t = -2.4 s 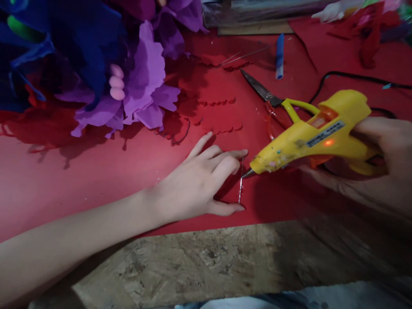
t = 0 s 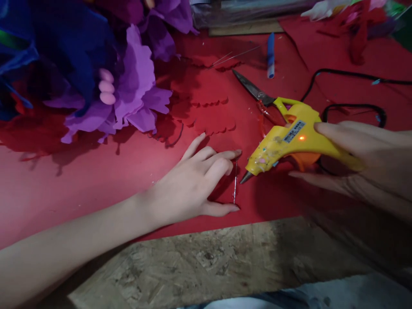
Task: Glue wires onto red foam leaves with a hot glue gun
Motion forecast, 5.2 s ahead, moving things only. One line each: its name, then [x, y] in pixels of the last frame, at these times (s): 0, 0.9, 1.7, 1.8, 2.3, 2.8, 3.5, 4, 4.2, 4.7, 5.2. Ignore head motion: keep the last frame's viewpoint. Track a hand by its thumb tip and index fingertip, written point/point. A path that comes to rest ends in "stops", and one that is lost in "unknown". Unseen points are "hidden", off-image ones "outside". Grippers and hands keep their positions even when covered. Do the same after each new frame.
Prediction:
yellow hot glue gun: [305, 131] [306, 119] [405, 62] [408, 62] [398, 73] outside stops
red foam leaf with wire: [232, 185] [235, 180] [225, 177] [226, 177] [223, 174] [223, 174] [226, 173] [235, 158] [243, 159] [242, 191] [262, 183]
left hand: [238, 212]/[228, 180] [243, 207]/[237, 154] [251, 246]/[232, 173] [252, 248]/[234, 174] [253, 249]/[244, 181] [252, 249]/[246, 176] [217, 157]/[211, 151] [224, 146]/[221, 133] [231, 157]/[227, 131] [236, 168]/[234, 174] [239, 176]/[233, 185]

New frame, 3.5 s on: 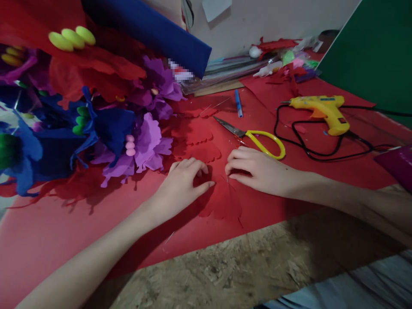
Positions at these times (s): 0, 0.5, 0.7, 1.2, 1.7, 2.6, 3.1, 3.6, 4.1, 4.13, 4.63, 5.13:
red foam leaf with wire: [220, 193] [220, 181] [224, 181] [227, 204] [241, 196] [236, 193] [234, 201] [233, 202] [229, 204] [229, 204] [228, 215] [234, 206]
left hand: [211, 181]/[206, 177] [211, 174]/[208, 165] [216, 181]/[212, 163] [221, 188]/[220, 192] [225, 194]/[224, 201] [224, 191]/[222, 201] [223, 189]/[220, 202] [222, 187]/[225, 193] [220, 184]/[222, 184] [220, 184]/[221, 185] [222, 189]/[220, 198] [225, 191]/[216, 205]
right hand: [231, 174]/[229, 178] [227, 174]/[224, 170] [229, 169]/[230, 172] [224, 186]/[226, 187] [224, 179]/[237, 176] [228, 172]/[231, 170] [224, 179]/[228, 175] [222, 183]/[225, 180] [223, 184]/[227, 180] [224, 184]/[227, 181] [222, 186]/[227, 186] [224, 181]/[228, 180]

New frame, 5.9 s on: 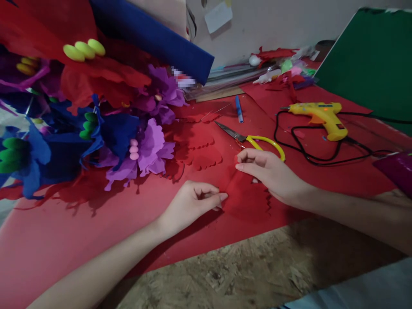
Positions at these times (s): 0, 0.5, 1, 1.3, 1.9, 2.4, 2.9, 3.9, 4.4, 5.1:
red foam leaf with wire: [243, 193] [241, 177] [238, 179] [238, 201] [206, 211] [196, 178] [176, 176] stops
red foam leaf: [202, 156] [202, 156] [202, 156] [202, 156] [199, 150] [192, 132] [202, 147] [203, 176] [204, 187] [200, 182]
left hand: [226, 197]/[222, 210] [223, 186]/[219, 193] [224, 189]/[217, 185] [221, 192]/[215, 178] [202, 203]/[203, 195] [186, 171]/[195, 160] [206, 174]/[209, 176] [215, 193]/[209, 187] [209, 187]/[205, 181] [194, 177]/[168, 173]

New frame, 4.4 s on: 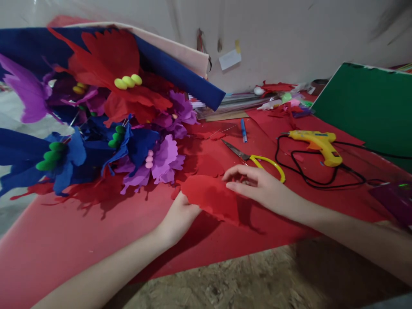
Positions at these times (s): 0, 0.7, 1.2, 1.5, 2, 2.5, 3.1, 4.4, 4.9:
scissors with yellow and red handles: [246, 157] [246, 157] [246, 157] [246, 157] [246, 157] [246, 157] [252, 163] hidden [248, 202]
red foam leaf: [212, 197] [210, 192] [212, 191] [214, 192] [225, 201] [223, 199] [201, 191] [180, 159] [182, 161]
left hand: [216, 199]/[212, 193] [204, 188]/[182, 183] [200, 185]/[196, 186] [207, 187]/[201, 198] [219, 202]/[219, 207] [215, 196]/[199, 211] [195, 175]/[195, 179] [171, 164]/[178, 160] [172, 163]/[177, 159]
right hand: [225, 186]/[224, 184] [229, 182]/[232, 188] [229, 182]/[233, 187] [229, 180]/[232, 184] [229, 178]/[227, 187] [244, 168]/[240, 155] [256, 173]/[254, 163] unknown

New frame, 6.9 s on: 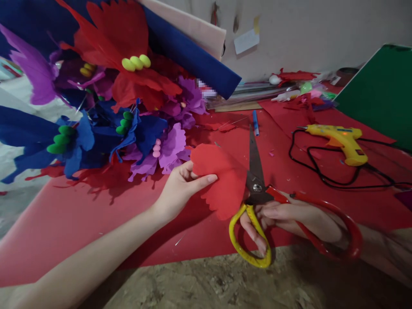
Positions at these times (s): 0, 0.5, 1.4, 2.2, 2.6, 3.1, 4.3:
scissors with yellow and red handles: [257, 192] [259, 192] [266, 151] [264, 147] stops
red foam leaf: [220, 179] [219, 179] [217, 175] [222, 196] [224, 197] [236, 209] [234, 182]
left hand: [219, 180]/[214, 171] [219, 180]/[214, 172] [216, 176]/[213, 180] [214, 189]/[233, 193] [209, 184]/[230, 190] [229, 199]/[239, 200] [207, 172]/[213, 175]
right hand: [259, 214]/[258, 242] [259, 199]/[253, 224] [268, 160]/[268, 152] [244, 189]/[244, 202] [241, 208]/[242, 210] [239, 222]/[237, 211] [249, 181]/[253, 184]

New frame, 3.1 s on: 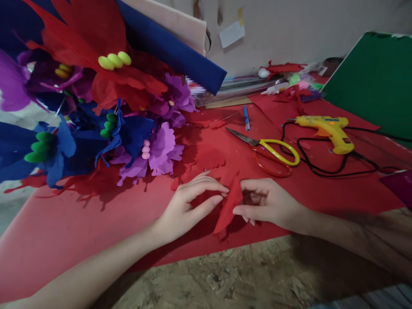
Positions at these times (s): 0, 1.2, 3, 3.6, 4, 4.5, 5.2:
red foam leaf: [227, 206] [225, 179] [225, 170] [234, 178] [242, 185] [239, 190] [233, 188]
left hand: [220, 196]/[229, 197] [199, 170]/[205, 173] [223, 198]/[227, 184] [224, 202]/[232, 193] [224, 204]/[233, 197] [232, 223]/[241, 211] [211, 196]/[226, 184]
right hand: [230, 219]/[228, 208] [239, 177]/[244, 179] [242, 164]/[240, 166] [229, 117]/[224, 118] [230, 116]/[227, 121] [225, 122]/[223, 122] [222, 117]/[219, 122]

